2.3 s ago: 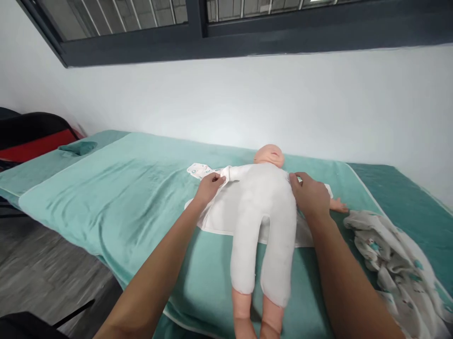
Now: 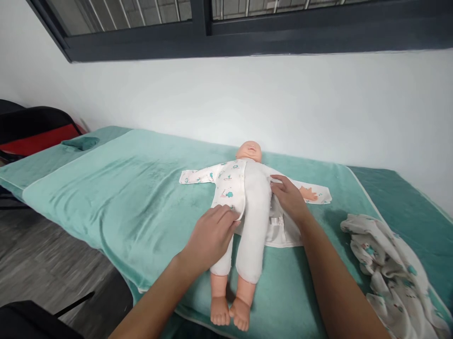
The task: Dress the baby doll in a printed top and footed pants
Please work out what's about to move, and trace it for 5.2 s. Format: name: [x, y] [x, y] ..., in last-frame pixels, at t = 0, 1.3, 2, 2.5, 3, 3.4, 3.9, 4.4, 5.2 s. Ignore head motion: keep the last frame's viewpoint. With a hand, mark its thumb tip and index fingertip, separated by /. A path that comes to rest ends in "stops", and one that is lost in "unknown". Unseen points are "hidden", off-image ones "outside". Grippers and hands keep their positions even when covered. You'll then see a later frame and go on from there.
baby doll: [246, 195] [243, 192] [239, 191] [234, 188] [238, 191] [242, 195] stops
left hand: [235, 220]/[238, 222] [291, 182]/[296, 178] [281, 175]/[288, 173] [274, 177]/[274, 175] unknown
right hand: [271, 185]/[269, 177] [333, 180]/[335, 176] [301, 178]/[301, 182] [320, 166]/[300, 179] [286, 180]/[279, 166] [260, 202]/[258, 199] [266, 207]/[264, 201] [270, 222]/[273, 218] [267, 224]/[275, 218]

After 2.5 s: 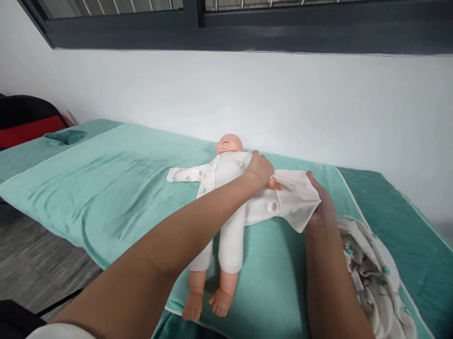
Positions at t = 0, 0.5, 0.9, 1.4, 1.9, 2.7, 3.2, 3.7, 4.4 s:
baby doll: [224, 186] [227, 190] [230, 194] stops
white printed baby top: [241, 186] [240, 187] [233, 188] stops
right hand: [306, 167]/[287, 179] [271, 181]/[266, 167] [246, 202]/[243, 198] [250, 207]/[249, 201] [255, 221]/[259, 218] [253, 224]/[262, 217] [262, 233]/[265, 221] [269, 236]/[265, 220] [265, 190]/[253, 189]

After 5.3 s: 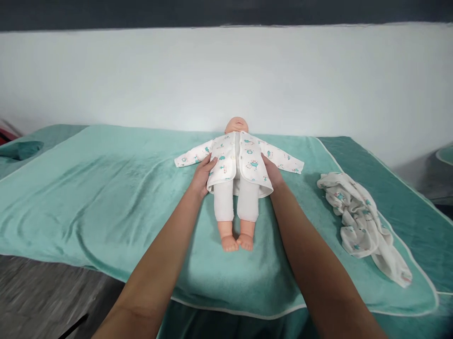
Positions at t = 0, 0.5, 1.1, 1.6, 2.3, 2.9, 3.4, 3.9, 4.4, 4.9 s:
baby doll: [237, 165] [235, 175] stops
white printed baby pants: [360, 219] [360, 219] [362, 209] [300, 327] hidden hidden outside outside [209, 330] [214, 323]
left hand: [218, 158]/[215, 150] [212, 191]/[212, 180] [222, 258]/[223, 237] unknown
right hand: [258, 153]/[248, 151] [273, 193]/[267, 186] [340, 212]/[338, 208] unknown

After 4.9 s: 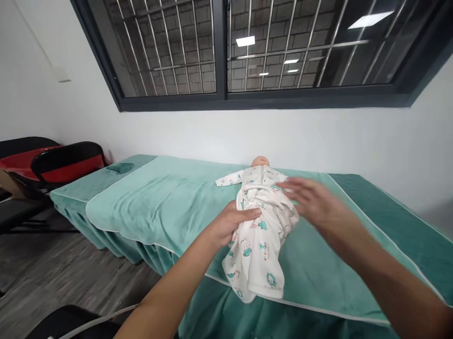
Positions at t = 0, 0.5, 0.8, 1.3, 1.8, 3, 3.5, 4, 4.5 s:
white printed baby pants: [258, 237] [256, 238] [254, 236] [261, 230] [260, 221] [274, 247] [274, 239] [262, 215] [262, 211]
left hand: [264, 211]/[267, 205] [265, 212]/[267, 206] [264, 214]/[265, 210] [283, 212]/[280, 210] [267, 209]/[270, 205] [274, 227]/[274, 227] [285, 223]/[283, 224] [270, 195]/[268, 192] [267, 189]/[267, 186]

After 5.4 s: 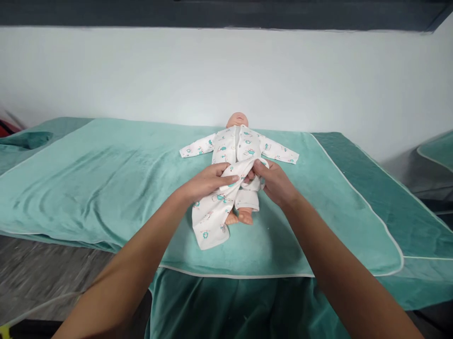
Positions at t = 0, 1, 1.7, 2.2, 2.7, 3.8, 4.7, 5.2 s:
white printed baby pants: [228, 198] [230, 196] [231, 197] [234, 195] [244, 219] [233, 218] [229, 200] [226, 198]
left hand: [242, 179]/[242, 180] [241, 176]/[237, 176] [236, 172]/[236, 174] [240, 175]/[238, 180] [233, 206]/[236, 204] [211, 204]/[210, 210] [212, 169]/[209, 175] [215, 199]/[213, 210]
right hand: [254, 161]/[251, 174] [236, 169]/[237, 167] [230, 171]/[231, 171] [236, 172]/[234, 170] [234, 191]/[233, 189] [230, 196]/[233, 197] [231, 193]/[232, 194] [231, 184]/[230, 183]

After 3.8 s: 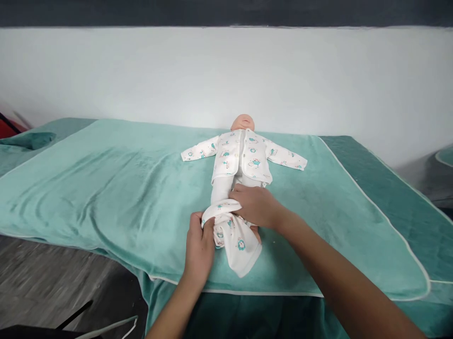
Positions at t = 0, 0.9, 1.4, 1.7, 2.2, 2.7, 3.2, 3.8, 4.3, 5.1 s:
white printed baby pants: [236, 231] [232, 210] [229, 207] [227, 202] [230, 201] [234, 202] stops
left hand: [212, 214]/[211, 220] [214, 175]/[210, 181] [217, 208]/[214, 219] [211, 186]/[207, 193] [211, 175]/[209, 182] [220, 176]/[220, 170] [218, 153]/[218, 157] [185, 168]/[184, 168] [208, 142]/[205, 146] [220, 161]/[217, 164]
right hand: [232, 205]/[236, 206] [234, 202]/[234, 202] [234, 192]/[233, 190] [236, 190]/[234, 189] [236, 189]/[236, 186] [249, 172]/[253, 167] [267, 154]/[270, 160] [304, 177]/[306, 178] [265, 147]/[262, 138] [259, 166]/[264, 176]

